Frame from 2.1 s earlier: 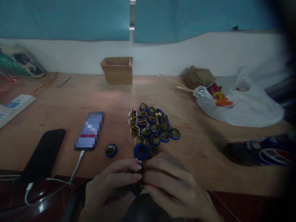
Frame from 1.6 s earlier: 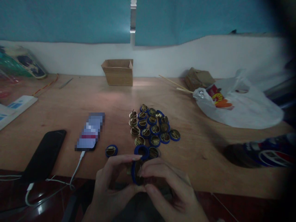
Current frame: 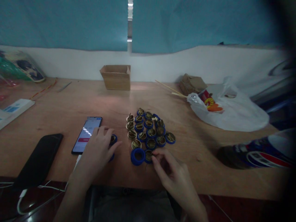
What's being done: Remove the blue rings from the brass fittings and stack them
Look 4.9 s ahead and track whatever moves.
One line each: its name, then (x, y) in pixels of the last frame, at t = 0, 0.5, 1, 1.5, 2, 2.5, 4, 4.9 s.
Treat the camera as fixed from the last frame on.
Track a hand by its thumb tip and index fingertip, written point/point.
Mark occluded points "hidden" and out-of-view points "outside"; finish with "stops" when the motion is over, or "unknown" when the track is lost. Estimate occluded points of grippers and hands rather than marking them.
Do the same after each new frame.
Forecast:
blue ring: (138, 156) (138, 155) (137, 149) (137, 144) (138, 143) (144, 148) (146, 158) (142, 164)
brass fitting: (136, 144) (136, 144) (136, 144) (136, 144) (137, 143) (143, 148) (147, 160) (143, 168)
left hand: (121, 141)/(118, 135) (138, 160)/(137, 151) (136, 153)/(134, 145) (135, 144)/(133, 137) (129, 140)/(137, 141) (132, 149)/(142, 149) (134, 158)/(137, 146) (133, 164)/(140, 160)
right hand: (155, 158)/(153, 156) (155, 158)/(153, 155) (155, 158)/(153, 154) (155, 159)/(154, 154) (154, 160)/(153, 155) (155, 162)/(157, 149) (150, 165)/(147, 149) (149, 165)/(143, 156)

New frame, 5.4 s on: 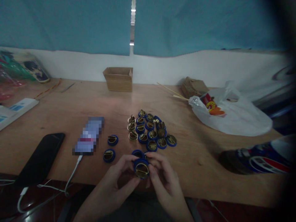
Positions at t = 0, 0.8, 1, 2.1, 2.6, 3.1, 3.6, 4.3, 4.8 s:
blue ring: (142, 168) (140, 169) (139, 168) (127, 169) (128, 168) (129, 167) (130, 169) (134, 177) (136, 179)
brass fitting: (142, 170) (140, 169) (140, 168) (127, 169) (128, 168) (129, 167) (130, 169) (132, 177) (134, 179)
left hand: (136, 177)/(141, 161) (137, 178)/(142, 159) (136, 177)/(140, 157) (127, 176)/(124, 158) (128, 175)/(126, 158) (129, 174)/(127, 159) (130, 176)/(127, 160) (130, 185)/(134, 164) (133, 185)/(136, 166)
right hand: (150, 165)/(146, 156) (146, 172)/(142, 161) (146, 171)/(142, 160) (151, 172)/(154, 169) (150, 170)/(155, 172) (152, 174)/(154, 177) (149, 178)/(153, 190) (142, 167)/(141, 174) (141, 180)/(142, 179)

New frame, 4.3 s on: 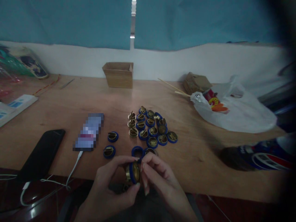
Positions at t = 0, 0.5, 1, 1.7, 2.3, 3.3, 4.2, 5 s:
blue ring: (134, 173) (136, 175) (140, 176) (144, 178) (139, 169) (136, 162) (133, 168) (135, 171)
brass fitting: (133, 173) (135, 175) (138, 176) (143, 176) (134, 174) (132, 166) (134, 168) (136, 171)
left hand: (130, 181)/(134, 160) (133, 181)/(137, 162) (134, 186)/(137, 164) (148, 191)/(150, 166) (134, 178)/(138, 166) (136, 173)/(132, 158) (139, 176)/(135, 155) (141, 179)/(137, 159)
right hand: (143, 163)/(142, 170) (141, 176)/(143, 175) (148, 175)/(148, 174) (151, 183)/(158, 186) (136, 182)/(143, 192) (132, 174)/(138, 184) (141, 175)/(139, 179) (147, 180)/(145, 182)

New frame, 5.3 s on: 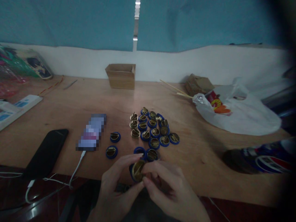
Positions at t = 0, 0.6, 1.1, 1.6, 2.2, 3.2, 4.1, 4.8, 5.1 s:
brass fitting with blue ring: (111, 152) (111, 152) (111, 152) (110, 146) stops
blue ring: (137, 171) (129, 174) (122, 162) (117, 154) (114, 154) stops
brass fitting: (138, 171) (128, 174) (121, 163) (116, 154) stops
blue ring: (140, 152) (140, 152) (140, 152) (140, 152) (142, 154) (130, 154) (134, 148) (137, 156) (138, 158)
brass fitting: (136, 133) (136, 133) (136, 133) (136, 133) (136, 133) (135, 133) (133, 149) (136, 155) (138, 158)
left hand: (143, 180)/(140, 160) (128, 180)/(132, 158) (121, 166)/(125, 154) (119, 160)/(121, 145) (140, 160)/(142, 148) (130, 160)/(129, 148) (135, 155)/(132, 140) (140, 163)/(136, 146) (140, 165)/(134, 150)
right hand: (146, 180)/(143, 182) (178, 160)/(174, 161) (170, 154)/(168, 157) (170, 149)/(171, 143) (173, 141)/(172, 131) (142, 141)/(135, 135) (143, 162)/(131, 151) (151, 163)/(141, 161) (151, 161)/(147, 159)

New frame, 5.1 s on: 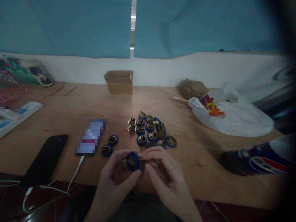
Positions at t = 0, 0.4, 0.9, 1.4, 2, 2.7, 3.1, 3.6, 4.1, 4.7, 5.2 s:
blue ring: (133, 162) (134, 165) (137, 167) (137, 170) (136, 166) (135, 166) (133, 164) (134, 166) (133, 170) (133, 173) (137, 177)
brass fitting: (136, 162) (135, 164) (136, 167) (137, 171) (135, 171) (135, 175) (133, 174) (132, 175) (130, 181) (131, 182) (137, 177)
left hand: (137, 169)/(132, 154) (139, 175)/(134, 158) (134, 171)/(137, 157) (129, 163)/(132, 157) (127, 164)/(126, 159) (127, 165)/(127, 163) (128, 165)/(124, 169) (126, 162)/(124, 169) (126, 164)/(126, 172) (129, 169)/(128, 171) (130, 167)/(134, 157)
right hand: (148, 165)/(143, 162) (140, 170)/(142, 163) (146, 169)/(145, 164) (148, 169)/(146, 165) (144, 168)/(137, 157) (142, 171)/(132, 162) (142, 170)/(133, 163) (142, 173)/(134, 166) (140, 178)/(132, 167) (140, 178)/(133, 175) (142, 170)/(134, 170)

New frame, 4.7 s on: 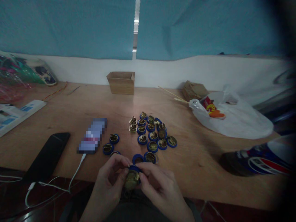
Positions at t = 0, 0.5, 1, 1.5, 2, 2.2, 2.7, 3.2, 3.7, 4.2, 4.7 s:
blue ring: (134, 171) (138, 174) (142, 175) (138, 170) (137, 165) (136, 166) (129, 164) (125, 163) stops
brass fitting: (132, 179) (138, 175) (142, 174) (139, 170) (137, 170) (137, 172) (129, 164) (125, 163) stops
left hand: (130, 166)/(129, 168) (131, 165)/(135, 155) (143, 181)/(147, 187) (139, 177)/(141, 183) (132, 165)/(139, 168) (133, 168)/(139, 162) (132, 170)/(131, 153) (128, 168)/(125, 152) (129, 168)/(126, 154) stops
right hand: (141, 175)/(134, 172) (143, 168)/(135, 168) (144, 159)/(139, 164) (144, 168)/(136, 159) (145, 171)/(136, 164) (146, 169)/(136, 168) (144, 171)/(134, 159) (155, 160)/(153, 156) (158, 161)/(157, 157) (159, 156)/(158, 161) (158, 158)/(156, 157)

